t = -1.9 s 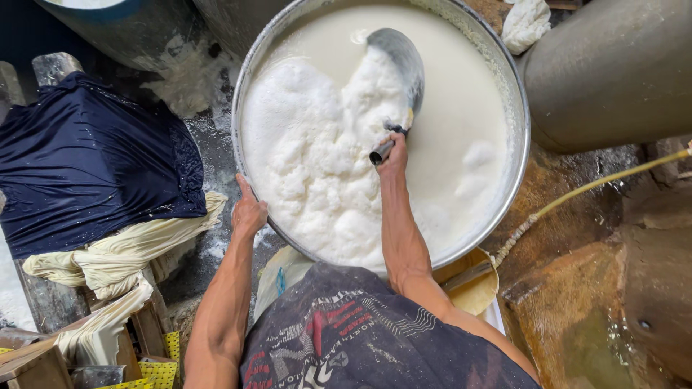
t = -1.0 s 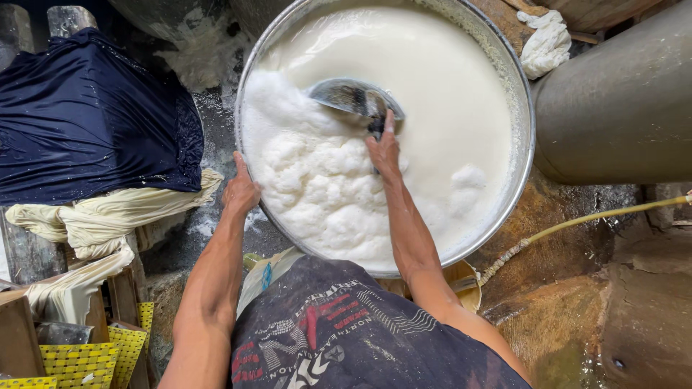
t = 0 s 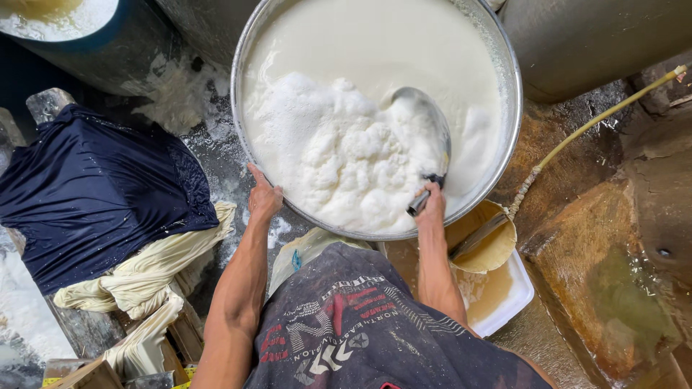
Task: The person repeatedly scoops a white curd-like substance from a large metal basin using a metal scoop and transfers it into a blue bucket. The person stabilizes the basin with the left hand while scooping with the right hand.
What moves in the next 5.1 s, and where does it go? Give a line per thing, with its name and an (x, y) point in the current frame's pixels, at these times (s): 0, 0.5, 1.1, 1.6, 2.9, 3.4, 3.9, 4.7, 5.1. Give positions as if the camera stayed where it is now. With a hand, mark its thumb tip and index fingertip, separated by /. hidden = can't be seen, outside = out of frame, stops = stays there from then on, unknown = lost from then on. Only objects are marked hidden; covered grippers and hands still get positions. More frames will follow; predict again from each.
round metal scoop with short handle: (423, 135) (378, 38) (329, 59) (394, 89) (393, 81) (333, 17) (344, 72) (417, 154) (387, 194)
left hand: (279, 188)/(243, 163) (270, 194)/(236, 171) (264, 198)/(232, 175) (268, 192)/(232, 173) (280, 191)/(272, 184) (270, 197)/(259, 188) (271, 193)/(261, 185) (287, 181)/(280, 179) (286, 180)/(281, 190)
right hand: (426, 181)/(430, 177) (386, 84)/(381, 79) (351, 83)/(357, 47) (405, 114)/(422, 83) (396, 113)/(400, 112) (348, 52)/(355, 31) (354, 96)/(367, 59) (406, 170)/(439, 146) (387, 224)/(414, 199)

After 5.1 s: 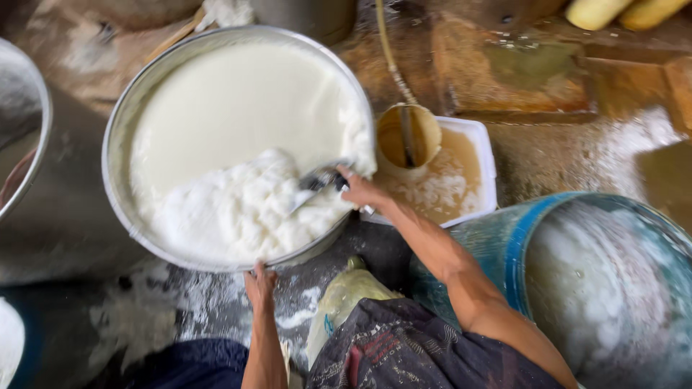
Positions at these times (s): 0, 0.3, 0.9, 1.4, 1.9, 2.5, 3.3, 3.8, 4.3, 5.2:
round metal scoop with short handle: (320, 182) (330, 158) (613, 260) (572, 313) (548, 279) (612, 264) (355, 164) (384, 100) (668, 249) (583, 279)
left hand: (258, 258)/(264, 267) (335, 264)/(332, 264) (524, 291)/(538, 276) (518, 298)/(529, 287) (526, 294)/(539, 286) (379, 235)/(375, 222) (278, 240)/(253, 228) (308, 226)/(295, 208) (499, 246)/(493, 221) (472, 254)/(461, 234)
right hand: (343, 195)/(338, 164) (407, 213)/(401, 178) (579, 304)/(575, 302) (539, 331)/(536, 332) (516, 307)/(517, 315) (615, 329)/(606, 338) (391, 207)/(394, 212) (416, 155)/(416, 151) (606, 287)/(603, 289) (552, 308)/(554, 316)

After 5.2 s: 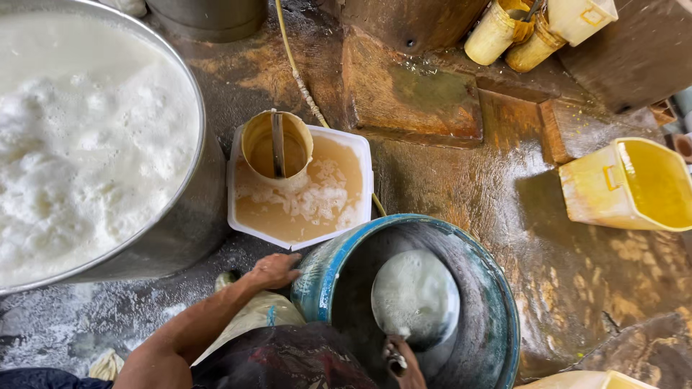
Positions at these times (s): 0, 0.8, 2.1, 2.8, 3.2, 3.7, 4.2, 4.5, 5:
round metal scoop with short handle: (415, 298) (333, 205) (36, 60) outside outside (106, 104) (119, 104) (18, 93) outside
left hand: (306, 273)/(303, 251) (29, 276)/outside (19, 289)/outside (19, 303)/outside (13, 297)/outside (13, 287)/outside (11, 289)/outside (15, 296)/outside (26, 305)/outside
right hand: (386, 328)/(386, 336) (341, 261)/(334, 275) (84, 79)/(87, 82) outside (49, 136)/(5, 104) (157, 116)/(147, 92) (168, 142)/(171, 146) (80, 129)/(81, 133) outside

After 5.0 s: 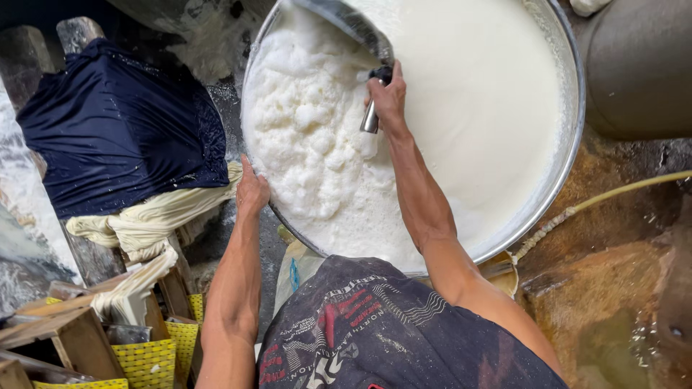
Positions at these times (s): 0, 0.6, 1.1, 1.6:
round metal scoop with short handle: (351, 27) (394, 113) (461, 187) (454, 133)
left hand: (263, 175)/(238, 152) (271, 167)/(247, 143) (282, 163)/(255, 139) (278, 167)/(253, 143)
right hand: (370, 80)/(382, 55) (418, 157)/(442, 125) (452, 249)/(477, 231) (436, 190)/(429, 189)

